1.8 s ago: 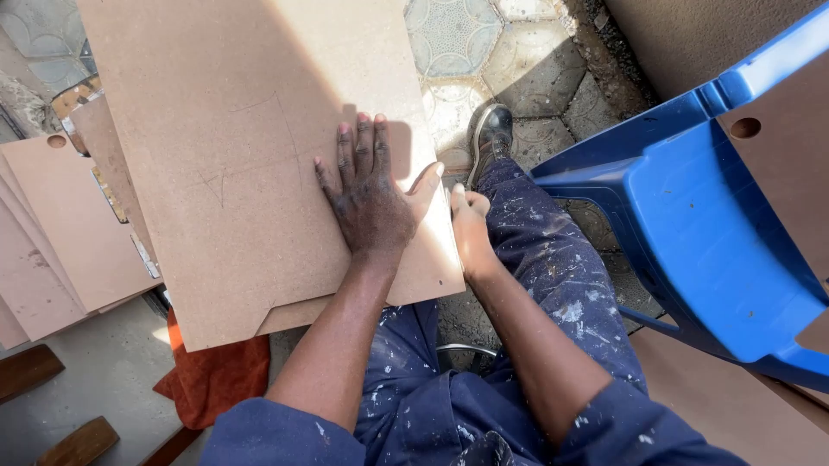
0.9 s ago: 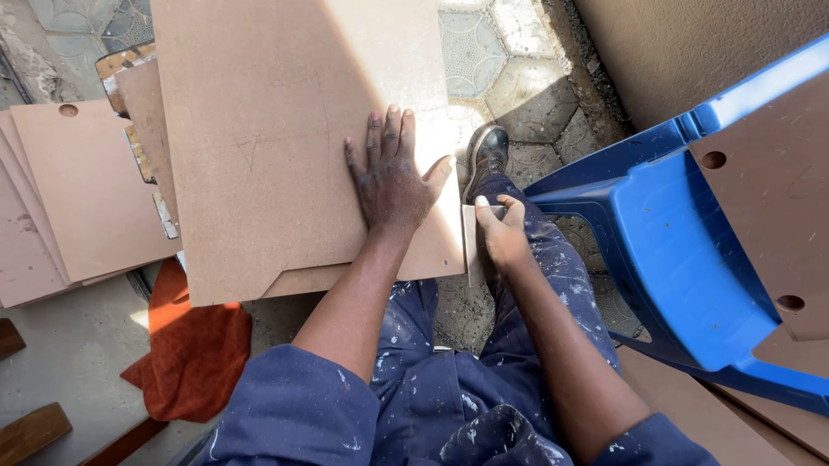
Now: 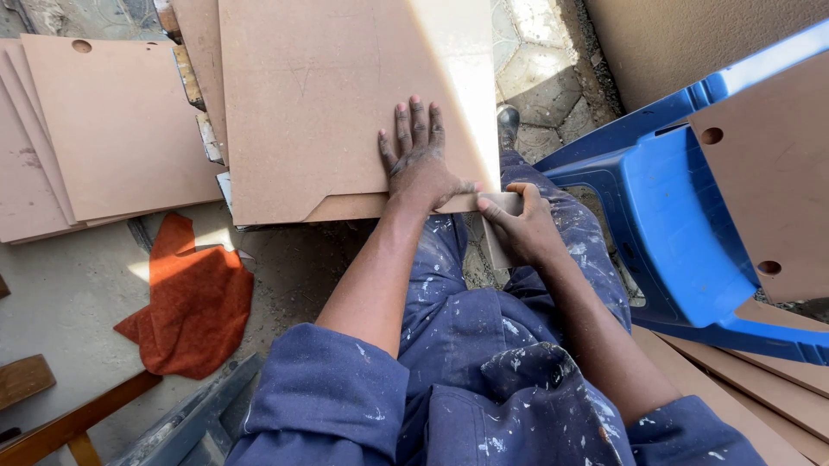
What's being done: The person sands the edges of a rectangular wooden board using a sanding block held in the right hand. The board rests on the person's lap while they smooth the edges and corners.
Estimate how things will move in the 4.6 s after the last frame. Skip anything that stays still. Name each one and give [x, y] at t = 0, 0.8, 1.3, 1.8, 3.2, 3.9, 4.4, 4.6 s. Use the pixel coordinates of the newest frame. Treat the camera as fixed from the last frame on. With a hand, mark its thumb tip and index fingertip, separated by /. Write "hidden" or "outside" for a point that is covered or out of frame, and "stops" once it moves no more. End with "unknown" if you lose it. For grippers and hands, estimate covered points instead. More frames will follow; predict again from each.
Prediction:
large brown fibreboard panel with notched edge: [358, 54] [356, 63] [353, 68] [354, 56] [351, 36] stops
right hand: [477, 201]/[510, 188] [487, 197]/[521, 214] [487, 195]/[517, 207] [487, 196]/[504, 206] [490, 182]/[504, 191] [488, 184]/[502, 197] [478, 195]/[493, 207] [475, 191]/[490, 202]

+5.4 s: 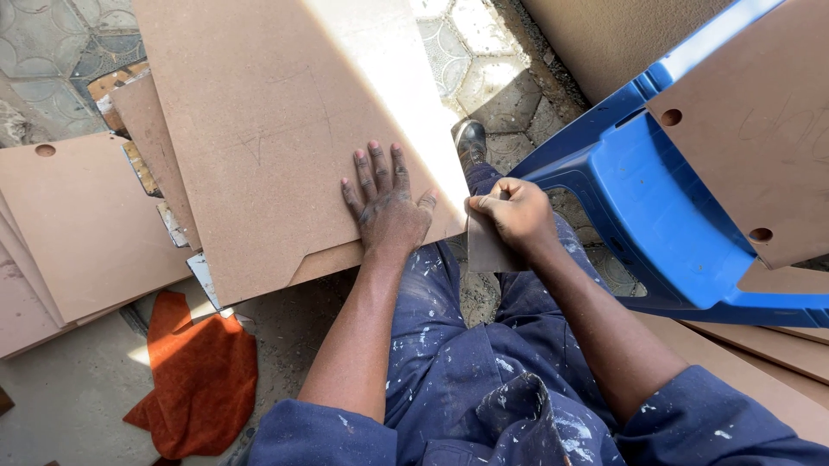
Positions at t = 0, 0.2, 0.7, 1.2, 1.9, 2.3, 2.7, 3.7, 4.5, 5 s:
folded sandpaper sanding block: [488, 243] [484, 275] [510, 239] [477, 255] [468, 267] [477, 252] [477, 258] [487, 261] [486, 263] [482, 257]
left hand: [437, 191]/[395, 148] [433, 193]/[394, 149] [434, 196]/[395, 148] [449, 204]/[397, 149] stops
right hand: [472, 199]/[489, 212] [448, 225]/[480, 255] [498, 179]/[525, 217] [456, 216]/[483, 226] [453, 219]/[467, 234] [467, 206]/[480, 222] [458, 214]/[472, 229] [461, 217]/[480, 230] [462, 220]/[483, 234] [460, 213]/[483, 228]

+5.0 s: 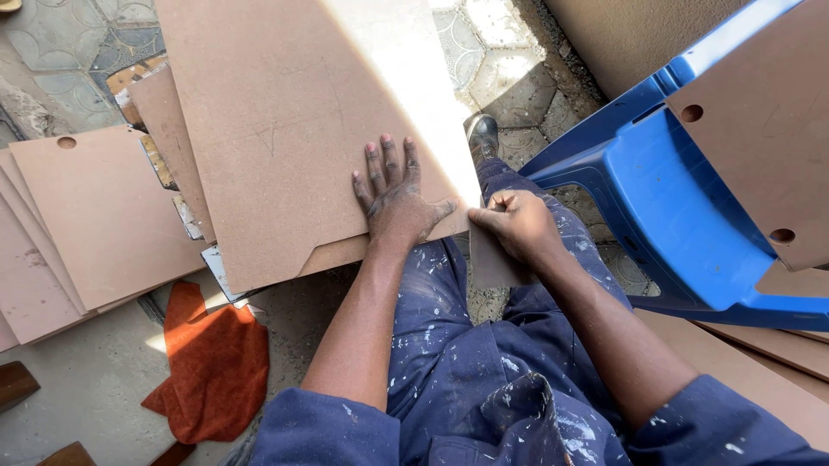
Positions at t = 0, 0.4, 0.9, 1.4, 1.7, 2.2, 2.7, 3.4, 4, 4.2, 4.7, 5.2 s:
large brown fibreboard panel with notched edge: [312, 95] [316, 99] [325, 94] [336, 95] [345, 93] [347, 86] [350, 86] [346, 82] [344, 82] [338, 82] [339, 82] [343, 77]
folded sandpaper sanding block: [491, 255] [498, 264] [482, 205] [483, 195] [489, 181] [472, 176] [477, 188] [478, 157] [466, 135] [478, 204] [479, 193] [459, 119]
left hand: [464, 198]/[408, 142] [462, 196]/[407, 140] [457, 163]/[409, 132] [462, 137]/[430, 81] [459, 156]/[439, 109] [457, 98]/[416, 72] [460, 92]/[414, 70] [459, 99]/[415, 69] [456, 105]/[416, 75] [449, 101]/[412, 72] [441, 94]/[413, 73] [445, 94]/[416, 68]
right hand: [470, 211]/[493, 226] [470, 219]/[494, 232] [473, 163]/[486, 165] [489, 150]/[464, 163] [519, 137]/[478, 143] [464, 180]/[461, 166] [480, 180]/[472, 173] [474, 146]/[469, 168] [464, 124]/[472, 141] [471, 197]/[467, 213] [469, 196]/[471, 200] [454, 76]/[450, 76]

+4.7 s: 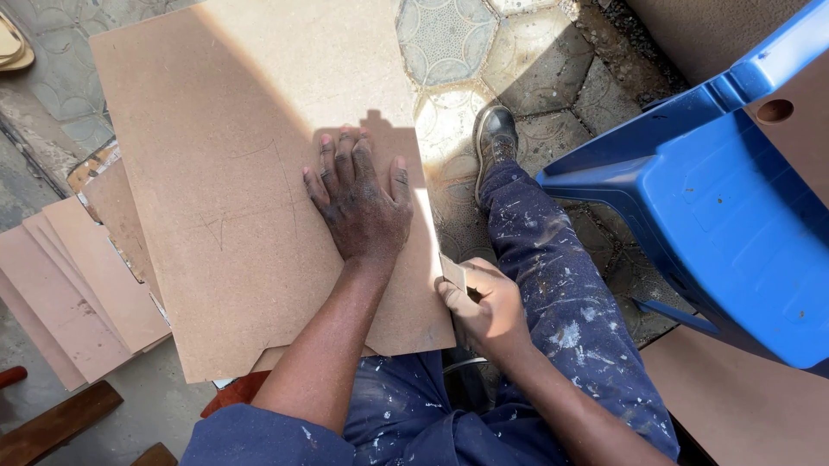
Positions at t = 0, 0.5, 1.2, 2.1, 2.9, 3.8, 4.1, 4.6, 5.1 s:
folded sandpaper sanding block: [455, 278] [430, 179] [436, 243] [457, 310] [462, 279] [465, 274] [468, 295] [459, 246] [465, 293]
left hand: [400, 161]/[363, 137] [404, 161]/[365, 133] [393, 158]/[362, 142] [394, 160]/[363, 138] [395, 158]/[363, 134] [428, 186]/[371, 142] [426, 185]/[370, 140] [423, 183]/[368, 140] [422, 177]/[369, 137]
right hand: [441, 285]/[446, 285] [412, 137]/[419, 119] [411, 257]/[440, 203] [446, 310]/[441, 296] [461, 270]/[454, 254] [449, 290]/[445, 272] [457, 310]/[453, 299] [431, 261]/[426, 247] [445, 270]/[446, 252]

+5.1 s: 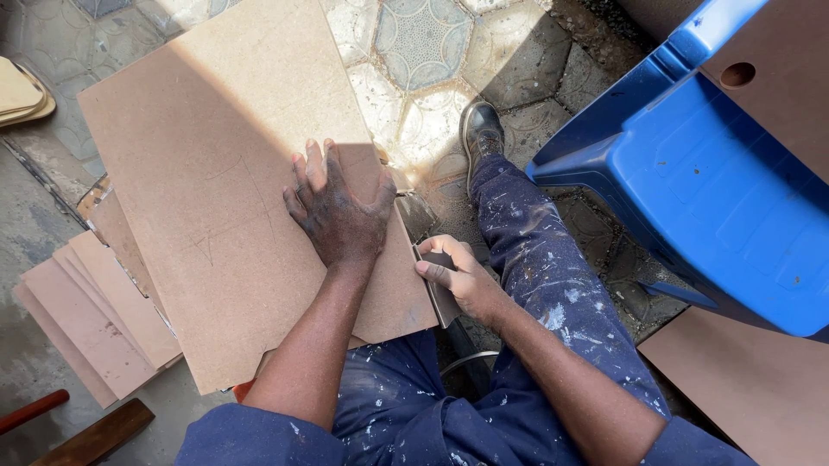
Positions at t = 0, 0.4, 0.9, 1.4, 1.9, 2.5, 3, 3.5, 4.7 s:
folded sandpaper sanding block: [439, 285] [437, 256] [434, 261] [431, 275] [424, 238] [433, 258] [409, 202] [386, 151] [422, 238]
left hand: [387, 176]/[331, 143] [386, 177]/[330, 144] [384, 176]/[328, 143] [384, 176]/[327, 143] [384, 177]/[326, 143] [383, 180]/[326, 145] [373, 161]/[336, 156] [356, 128]/[306, 103] [345, 130]/[301, 107]
right hand: [416, 264]/[420, 247] [415, 281]/[414, 258] [439, 265]/[428, 268] [402, 295]/[417, 254] [412, 249]/[399, 230] [417, 277]/[411, 249] [386, 214]/[387, 188] [367, 159]/[366, 141] [405, 254]/[404, 229]

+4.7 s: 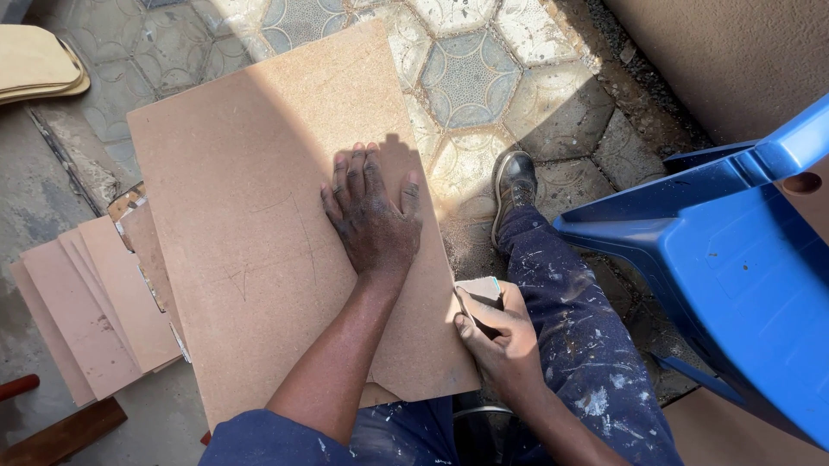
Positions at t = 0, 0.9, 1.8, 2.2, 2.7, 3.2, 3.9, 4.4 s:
large brown fibreboard panel with notched edge: [293, 225] [290, 222] [291, 215] [294, 216] [300, 214] [299, 223] [301, 258] [296, 250]
folded sandpaper sanding block: [477, 300] [445, 187] [481, 305] [447, 202] [453, 206] [467, 275] [451, 284] [436, 184]
left hand: [411, 177]/[371, 147] [407, 175]/[373, 151] [414, 173]/[374, 151] [415, 172]/[374, 150] [425, 174]/[375, 147] [397, 173]/[375, 150] [413, 202]/[390, 193] [407, 185]/[381, 158]
right hand: [459, 315]/[456, 286] [422, 199]/[423, 181] [457, 326]/[458, 298] [425, 216]/[429, 196] [431, 219]/[428, 206] [444, 283]/[443, 267] [414, 280]/[441, 244] [432, 154]/[420, 168]

